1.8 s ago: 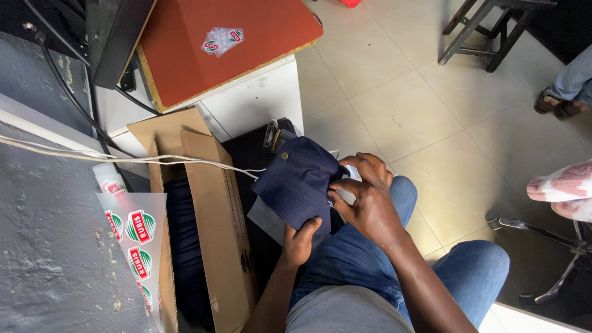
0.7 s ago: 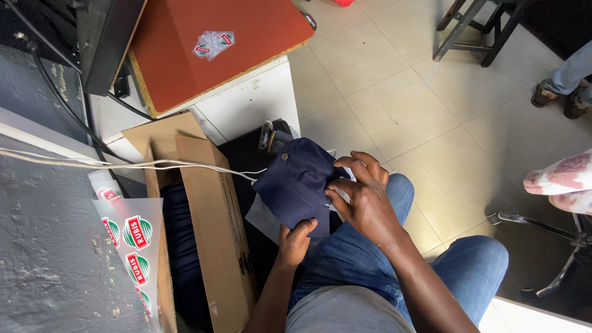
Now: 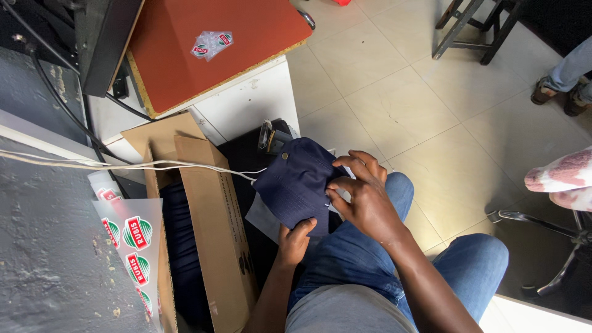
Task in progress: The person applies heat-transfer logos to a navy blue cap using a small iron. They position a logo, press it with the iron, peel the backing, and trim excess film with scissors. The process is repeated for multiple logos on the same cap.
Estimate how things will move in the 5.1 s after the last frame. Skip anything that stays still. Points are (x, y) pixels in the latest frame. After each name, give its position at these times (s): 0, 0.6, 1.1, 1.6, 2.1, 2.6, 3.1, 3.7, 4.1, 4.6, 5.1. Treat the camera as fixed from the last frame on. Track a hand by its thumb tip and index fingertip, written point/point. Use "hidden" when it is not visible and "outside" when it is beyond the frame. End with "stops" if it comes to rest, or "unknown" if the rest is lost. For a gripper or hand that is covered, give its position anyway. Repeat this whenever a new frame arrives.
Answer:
navy blue cap: (298, 183) (300, 181) (301, 181) (303, 183) (303, 184) (305, 183) (305, 185) (309, 188) (308, 193) (313, 204) (314, 206)
Rubis Juma logo transfer film: hidden hidden hidden hidden hidden hidden hidden (345, 195) (329, 196) (334, 202) (335, 206)
right hand: (329, 192)/(332, 193) (331, 194)/(334, 191) (330, 192)/(334, 192) (333, 195)/(336, 194) (334, 196)/(337, 195) (336, 197)/(339, 196) (336, 197)/(339, 196) (360, 181)/(359, 182) (395, 169)/(408, 153) (336, 190)/(337, 175) (340, 191)/(339, 178)

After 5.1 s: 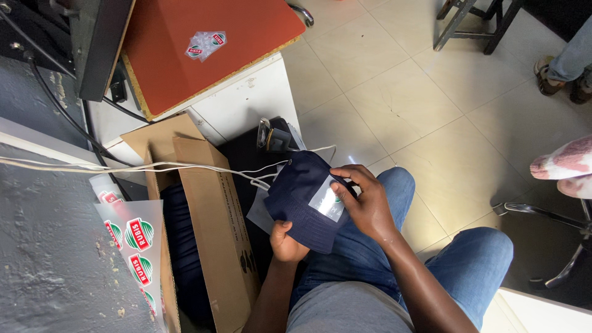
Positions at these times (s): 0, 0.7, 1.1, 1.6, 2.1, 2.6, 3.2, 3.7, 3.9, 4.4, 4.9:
navy blue cap: (308, 199) (306, 200) (304, 201) (305, 209) (297, 213) (276, 216) (253, 200) (257, 198) (260, 197) (264, 198) (265, 198)
small electric iron: (273, 137) (273, 137) (273, 137) (273, 137) (273, 137) (268, 137) (296, 159) (301, 184) (307, 184) stops
Rubis Juma logo transfer film: (329, 198) (324, 198) (322, 200) (311, 202) (303, 204) (275, 204) (257, 188) (274, 186) (279, 185) (282, 185) (277, 187)
left hand: (289, 221)/(301, 199) (283, 219)/(296, 199) (282, 222)/(294, 200) (306, 251)/(314, 233) (278, 232)/(285, 211) (255, 239)/(257, 215) (256, 220)/(249, 207) (276, 224)/(264, 208) (280, 223)/(269, 207) (280, 227)/(270, 209) (276, 228)/(263, 201)
right hand: (333, 183)/(331, 170) (319, 191)/(324, 169) (316, 175)/(318, 158) (301, 170)/(302, 166) (300, 140)/(302, 140) (272, 145)/(277, 136) (299, 170)/(310, 150) (300, 200)/(295, 183) (306, 202)/(300, 186) (307, 203)/(301, 187) (307, 200)/(307, 182)

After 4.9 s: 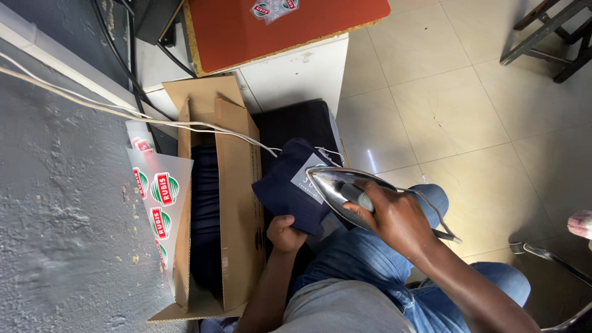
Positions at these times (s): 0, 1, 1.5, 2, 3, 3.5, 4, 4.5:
navy blue cap: (297, 186) (300, 186) (300, 185) (306, 187) (311, 190) stops
small electric iron: (356, 195) (356, 204) (356, 203) (359, 206) (369, 202) (367, 202) stops
Rubis Juma logo transfer film: (312, 178) (318, 175) (319, 175) (324, 176) (320, 174) (318, 177) (320, 179) (323, 184)
left hand: (300, 218)/(294, 189) (288, 218)/(291, 191) (291, 218)/(297, 194) (293, 213)/(303, 183) (304, 215)/(311, 199) (299, 214)/(308, 187) (297, 218)/(307, 189) (295, 221)/(301, 194)
right hand: (349, 206)/(353, 187) (354, 209)/(359, 191) (356, 211)/(361, 194) (356, 214)/(359, 197) (363, 217)/(365, 197) (365, 211)/(374, 196) (364, 208)/(377, 197) (363, 205)/(374, 193)

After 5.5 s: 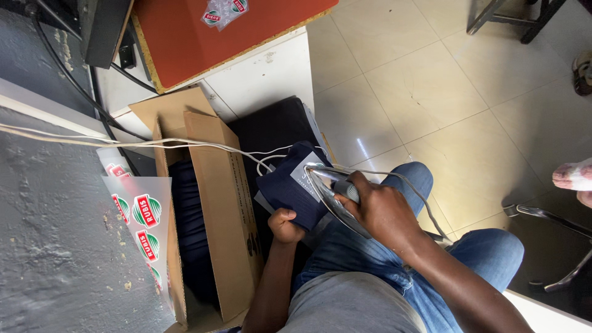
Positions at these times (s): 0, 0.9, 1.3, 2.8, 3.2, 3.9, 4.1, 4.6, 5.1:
navy blue cap: (296, 186) (298, 190) (297, 187) (296, 187) (303, 186) (305, 178) (306, 180) stops
small electric iron: (342, 195) (347, 201) (348, 191) (351, 195) (353, 198) (350, 199) (351, 201) stops
Rubis Juma logo transfer film: (310, 176) (308, 177) (307, 174) (301, 171) (304, 167) (311, 162) (312, 165) (319, 169) (321, 169)
left hand: (291, 215)/(289, 181) (289, 215)/(289, 182) (285, 213)/(288, 181) (285, 212)/(291, 181) (291, 199)/(297, 180) (304, 208)/(308, 182) (303, 212)/(307, 187) (301, 218)/(307, 196) (301, 223)/(307, 204)
right hand: (342, 200)/(350, 185) (344, 208)/(351, 193) (349, 194)/(359, 180) (351, 198)/(360, 184) (354, 204)/(362, 189) (348, 206)/(354, 190) (350, 209)/(356, 193) stops

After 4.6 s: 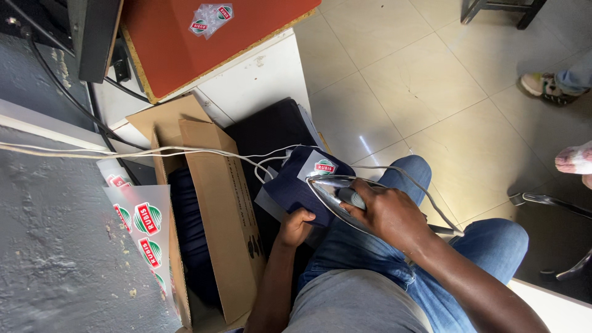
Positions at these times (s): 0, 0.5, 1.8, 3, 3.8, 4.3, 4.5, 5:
navy blue cap: (309, 183) (310, 183) (308, 178) (306, 183) (260, 188) (257, 199) (272, 195) (293, 199)
small electric iron: (348, 201) (348, 201) (349, 201) (346, 193) (324, 139) (276, 128) stops
Rubis Juma logo transfer film: (318, 169) (320, 169) (318, 166) (317, 173) (260, 176) (255, 187) (270, 185) (300, 194)
left hand: (304, 219)/(308, 197) (303, 224)/(308, 204) (313, 219)/(308, 224) (303, 233)/(311, 215) (270, 230)/(260, 204) (267, 231)/(263, 229) (274, 232)/(262, 216) (293, 237)/(288, 240)
right hand: (347, 207)/(351, 189) (348, 210)/(354, 192) (347, 208)/(355, 191) (346, 199)/(358, 185) (329, 129)/(336, 141) (285, 129)/(286, 125) (284, 132)/(286, 129) (283, 119)/(286, 127)

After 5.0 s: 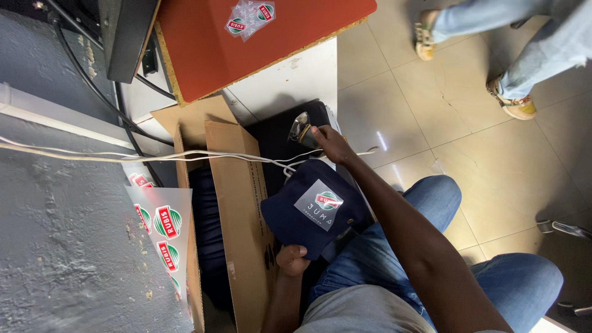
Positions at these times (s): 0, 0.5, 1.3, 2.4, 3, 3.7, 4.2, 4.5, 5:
navy blue cap: (312, 208) (319, 211) (334, 213) (335, 217) (331, 211) (329, 213) (333, 215) (334, 216) (330, 209)
Rubis Juma logo transfer film: (319, 204) (329, 205) (352, 215) (352, 223) (349, 213) (348, 211) (351, 210) (353, 211) (350, 206)
left hand: (308, 247)/(303, 252) (303, 256)/(303, 228) (311, 250)/(317, 225) (320, 242)/(329, 219) (318, 237)/(325, 213) (316, 244)/(322, 217) (326, 245)/(332, 215) (329, 248)/(335, 215) (318, 238)/(322, 210)
right hand: (312, 128)/(313, 134) (319, 123)/(329, 121) (366, 208)/(365, 205) (371, 232)/(370, 231) (375, 228)/(375, 230) (374, 232)/(373, 223) (370, 233)/(372, 214) (372, 234)/(372, 216) (375, 231)/(375, 210)

